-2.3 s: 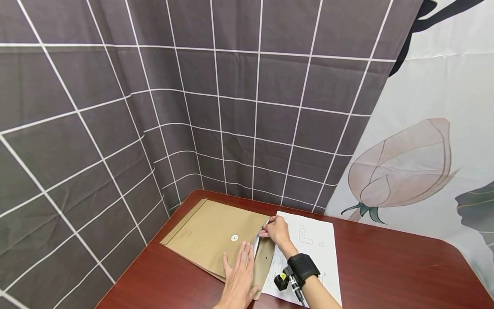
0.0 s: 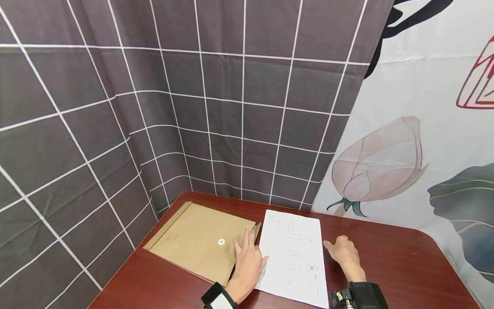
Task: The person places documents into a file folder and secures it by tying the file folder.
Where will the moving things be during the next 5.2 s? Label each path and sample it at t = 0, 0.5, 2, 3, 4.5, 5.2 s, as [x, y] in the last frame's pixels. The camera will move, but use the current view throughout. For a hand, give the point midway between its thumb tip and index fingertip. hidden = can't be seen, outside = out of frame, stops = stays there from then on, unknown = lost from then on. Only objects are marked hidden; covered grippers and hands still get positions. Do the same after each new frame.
white document sheet with diagrams: [293, 255] [293, 255] [301, 249] [309, 288] [302, 256] [311, 250]
left hand: [265, 256] [266, 255] [264, 228] [248, 266] [245, 272] [239, 260]
right hand: [337, 245] [326, 255] [329, 244] [328, 272] [354, 237] [366, 235]

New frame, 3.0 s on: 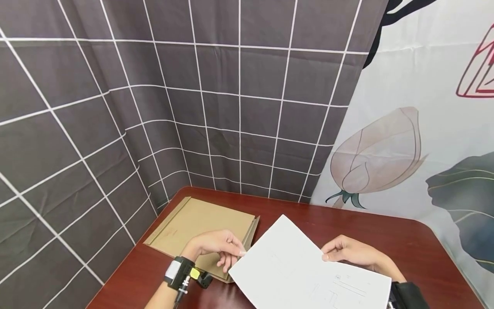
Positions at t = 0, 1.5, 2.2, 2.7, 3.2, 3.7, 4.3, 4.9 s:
white document sheet with diagrams: [307, 280] [300, 250] [310, 243] [314, 245] [314, 247] [307, 249] [292, 255] [285, 257]
left hand: [247, 259] [244, 265] [239, 254] [243, 273] [242, 262] [239, 259] stops
right hand: [326, 264] [353, 229] [364, 227] [370, 233] [372, 238] [365, 244] [347, 251] [337, 253]

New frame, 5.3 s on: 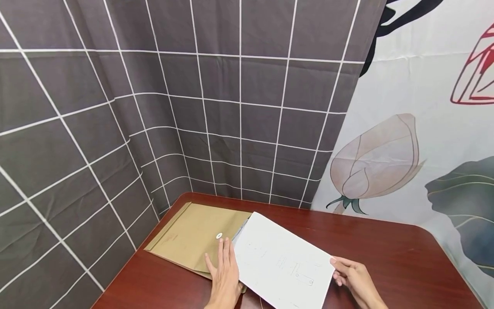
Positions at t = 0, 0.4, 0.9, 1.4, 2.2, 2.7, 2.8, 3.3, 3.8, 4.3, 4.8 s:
white document sheet with diagrams: [282, 263] [280, 264] [272, 258] [262, 253] [255, 249] [251, 249] [250, 248] stops
left hand: [236, 265] [233, 265] [232, 255] [233, 258] [233, 259] [233, 261] [233, 263] [235, 265] [236, 264] [242, 266] [244, 265]
right hand: [334, 260] [333, 260] [320, 246] [304, 237] [287, 230] [276, 227] [275, 227] [270, 226] [267, 225] [265, 225] [261, 236]

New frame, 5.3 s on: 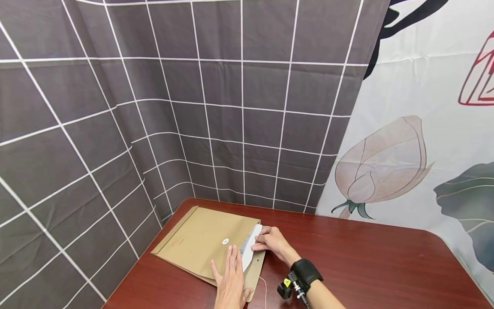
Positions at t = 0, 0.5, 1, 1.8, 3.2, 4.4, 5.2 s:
left hand: [248, 272] [248, 272] [250, 272] [251, 271] [224, 223] [220, 227] [220, 225]
right hand: [258, 239] [254, 237] [252, 239] [255, 241] [258, 291] [253, 302] [253, 300]

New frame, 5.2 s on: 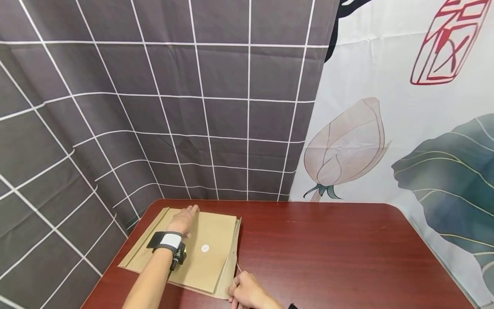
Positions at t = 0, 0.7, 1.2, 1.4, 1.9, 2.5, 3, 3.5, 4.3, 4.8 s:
brown string-tie file folder: [186, 249] [201, 234] [221, 209] [228, 199] [245, 189] [256, 207] [262, 220] [264, 215] [243, 198] [241, 199]
left hand: [193, 226] [196, 204] [202, 184] [204, 183] [222, 176] [231, 159] [233, 163] [235, 159] [244, 158] [243, 160]
right hand: [231, 299] [257, 248] [280, 196] [292, 180] [311, 147] [309, 141] [307, 152] [310, 151] [279, 160] [281, 167]

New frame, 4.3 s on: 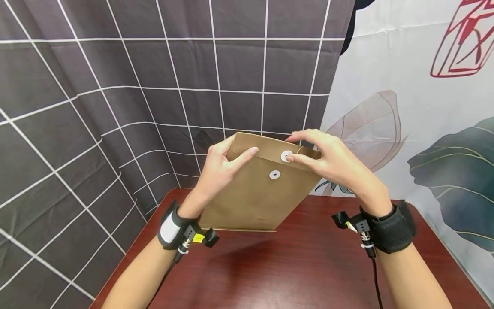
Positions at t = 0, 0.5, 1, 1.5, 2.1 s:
brown string-tie file folder: [256, 186] [254, 186] [267, 174] [272, 167] [269, 200]
left hand: [258, 148] [257, 150] [232, 169] [221, 206] [219, 211]
right hand: [292, 151] [294, 158] [316, 148] [337, 149] [327, 197]

